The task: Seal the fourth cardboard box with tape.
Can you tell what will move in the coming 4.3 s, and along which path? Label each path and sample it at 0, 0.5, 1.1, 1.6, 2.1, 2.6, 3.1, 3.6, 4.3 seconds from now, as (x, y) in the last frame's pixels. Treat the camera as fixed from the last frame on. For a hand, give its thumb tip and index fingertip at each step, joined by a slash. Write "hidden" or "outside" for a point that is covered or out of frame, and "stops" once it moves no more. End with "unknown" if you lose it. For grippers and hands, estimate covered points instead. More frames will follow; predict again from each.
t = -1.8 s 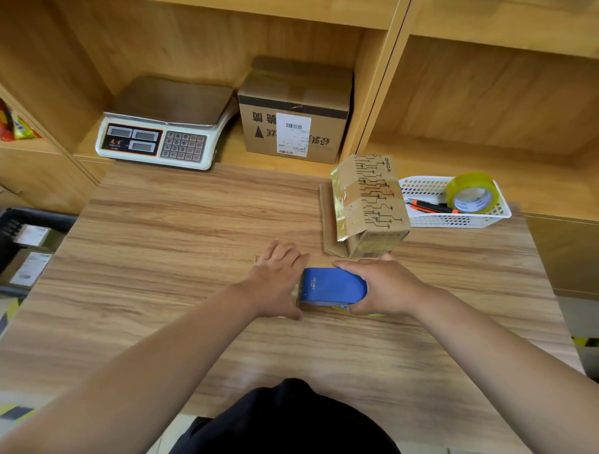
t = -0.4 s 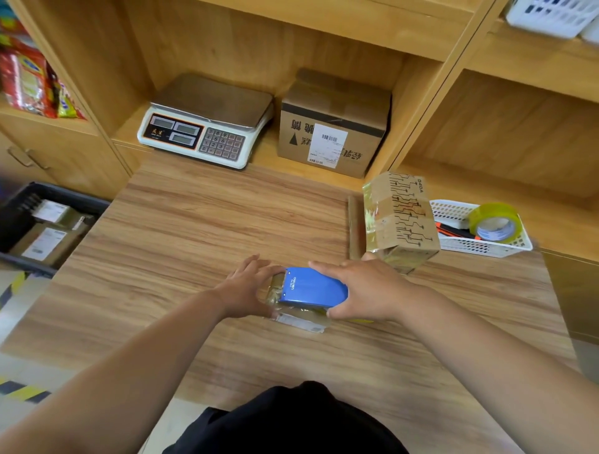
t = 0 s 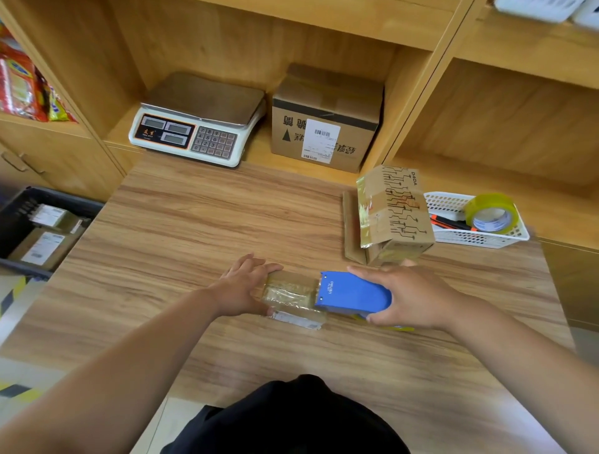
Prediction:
small cardboard box with white label: (294, 301) (298, 301) (301, 301) (295, 295) (305, 291) (297, 290) (297, 286) (299, 286) (305, 294)
blue tape dispenser: (356, 294) (388, 309) (362, 309) (364, 306) (353, 276) (338, 274) (370, 280) (374, 289) (387, 293)
left hand: (275, 314)/(281, 263) (276, 314)/(284, 264) (280, 313)/(288, 260) (328, 317)/(335, 271) (291, 305)/(299, 249) (298, 300)/(302, 248) (289, 299)/(296, 248) (294, 302)/(296, 246) (339, 267)/(334, 275)
right hand: (360, 312)/(343, 259) (393, 324)/(377, 274) (367, 322)/(354, 275) (369, 320)/(357, 272) (357, 293)/(343, 235) (340, 291)/(324, 238) (374, 301)/(355, 243) (380, 304)/(364, 251) (392, 313)/(377, 256)

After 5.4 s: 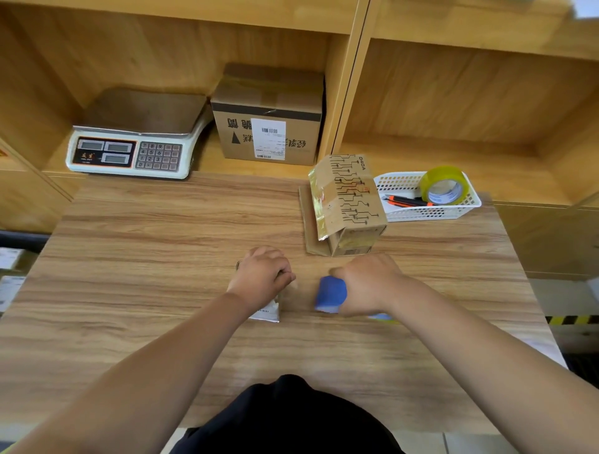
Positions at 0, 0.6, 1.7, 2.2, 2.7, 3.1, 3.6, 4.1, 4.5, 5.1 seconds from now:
small cardboard box with white label: (262, 298) (262, 297) (267, 298) (286, 289) (271, 294) (267, 295) (272, 297) (271, 296) (257, 299) (257, 305)
blue tape dispenser: (343, 296) (368, 290) (376, 292) stops
left hand: (292, 272)/(285, 276) (291, 272)/(286, 279) (288, 316)/(284, 248) (277, 311)/(273, 255) (262, 324)/(255, 272) (262, 325)/(254, 273) (262, 324)/(253, 272) (268, 323)/(240, 259) (271, 316)/(228, 261) (254, 290)/(245, 270)
right hand: (328, 302)/(341, 282) (365, 313)/(378, 289) (298, 286)/(303, 290) (287, 270)/(288, 278) (265, 291)/(274, 294) (253, 295)/(259, 265) (276, 313)/(279, 289) (287, 294)/(295, 259) (264, 300)/(286, 298) (245, 304)/(252, 264)

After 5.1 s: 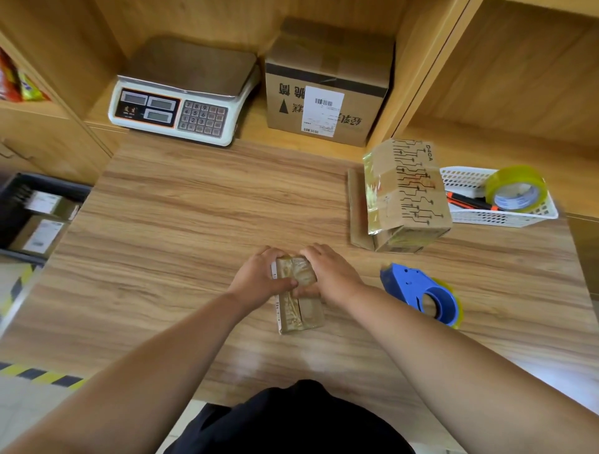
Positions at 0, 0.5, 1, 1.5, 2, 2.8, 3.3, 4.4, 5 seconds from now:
small cardboard box with white label: (298, 296) (294, 296) (292, 296) (295, 297) (301, 266) (300, 277) (299, 278) (306, 264) (302, 263)
left hand: (297, 281)/(287, 257) (284, 257)/(287, 264) (286, 256)/(288, 260) (284, 254)/(281, 249) (294, 245)/(292, 243) (301, 279)/(301, 247) (294, 245)/(296, 251) (296, 247)/(290, 228) (292, 286)/(276, 239)
right hand: (287, 294)/(296, 252) (285, 259)/(302, 260) (282, 326)/(300, 246) (287, 275)/(299, 246) (300, 255)/(318, 238) (295, 282)/(308, 248) (301, 246)/(313, 255) (307, 254)/(319, 246) (291, 293)/(314, 263)

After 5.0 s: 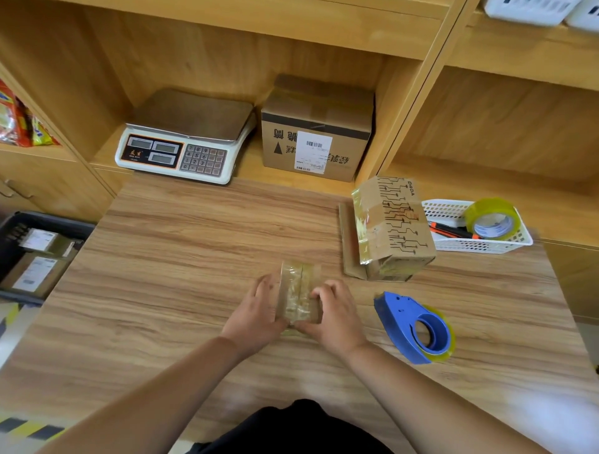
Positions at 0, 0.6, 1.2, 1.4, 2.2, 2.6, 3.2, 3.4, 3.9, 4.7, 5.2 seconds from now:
small cardboard box with white label: (299, 294) (297, 294) (295, 295) (294, 297) (285, 294) (281, 297) (281, 300) (281, 297) (279, 292) (282, 291) (283, 294)
left hand: (289, 316)/(273, 271) (298, 294)/(294, 257) (300, 277)/(275, 247) (304, 297)/(278, 253) (273, 286)/(269, 288) (272, 295)/(247, 305) (262, 295)/(259, 304) (265, 290)/(257, 293) (268, 296)/(261, 281) (260, 310)/(249, 271) (284, 294)/(257, 275)
right hand: (289, 323)/(310, 294) (289, 298)/(305, 263) (289, 279)/(303, 261) (290, 275)/(306, 269) (293, 263)/(302, 260) (305, 267)/(306, 273) (306, 274)/(302, 285) (311, 277)/(308, 284) (305, 286)/(305, 282) (310, 302)/(314, 267) (290, 290)/(316, 273)

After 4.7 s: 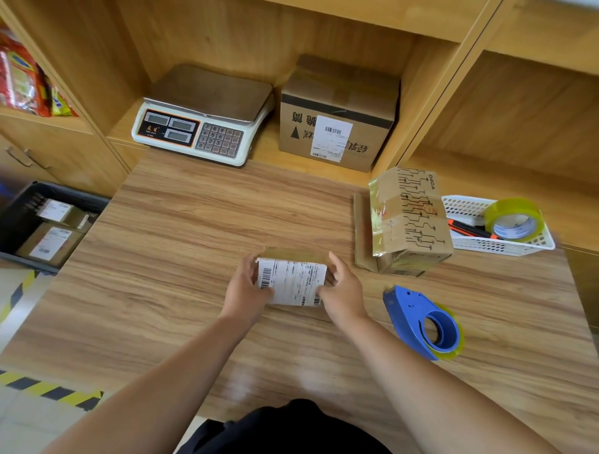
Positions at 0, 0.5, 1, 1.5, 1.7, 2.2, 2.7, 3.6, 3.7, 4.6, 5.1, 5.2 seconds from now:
small cardboard box with white label: (292, 277) (294, 280) (293, 278) (293, 280) (293, 280) (292, 280) (291, 282) (290, 277) (291, 274) (291, 265) (276, 259) (274, 262)
left hand: (269, 294)/(260, 255) (295, 280)/(268, 260) (278, 260)/(265, 270) (259, 260)/(267, 271) (273, 265)/(268, 270) (269, 272)/(269, 274) (277, 302)/(270, 279) (271, 280)/(271, 271) (267, 278)/(269, 271) (264, 263)/(270, 280) (260, 275)/(256, 269) (259, 271)/(247, 266)
right hand: (320, 290)/(326, 255) (301, 277)/(327, 261) (306, 261)/(325, 266) (316, 264)/(321, 272) (285, 275)/(315, 272) (305, 272)/(315, 274) (299, 305)/(317, 271) (313, 281)/(315, 273) (316, 278)/(317, 270) (319, 265)/(314, 275) (302, 260)/(299, 264) (291, 262)/(298, 263)

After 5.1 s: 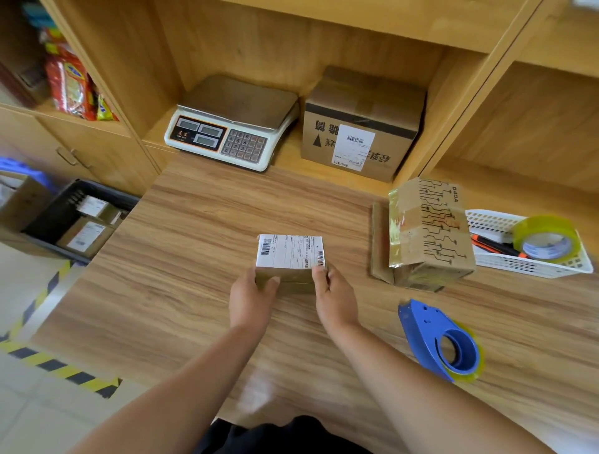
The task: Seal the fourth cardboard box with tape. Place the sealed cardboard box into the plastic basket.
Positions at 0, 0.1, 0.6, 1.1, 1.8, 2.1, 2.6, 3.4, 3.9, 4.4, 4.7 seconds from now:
small cardboard box with white label: (290, 263) (287, 266) (273, 272) (273, 270) (271, 281) (269, 298) (183, 298) outside outside outside outside
left hand: (274, 278)/(270, 272) (272, 274)/(261, 268) (257, 258)/(246, 275) (243, 252)/(249, 263) (236, 305)/(250, 278) (241, 321)/(251, 302) (139, 336)/(144, 310) outside outside outside outside
right hand: (316, 266)/(313, 270) (305, 268)/(312, 269) (281, 260)/(308, 266) (297, 259)/(309, 264) (300, 308)/(302, 283) (291, 318)/(295, 293) (224, 311)/(224, 282) outside outside outside outside

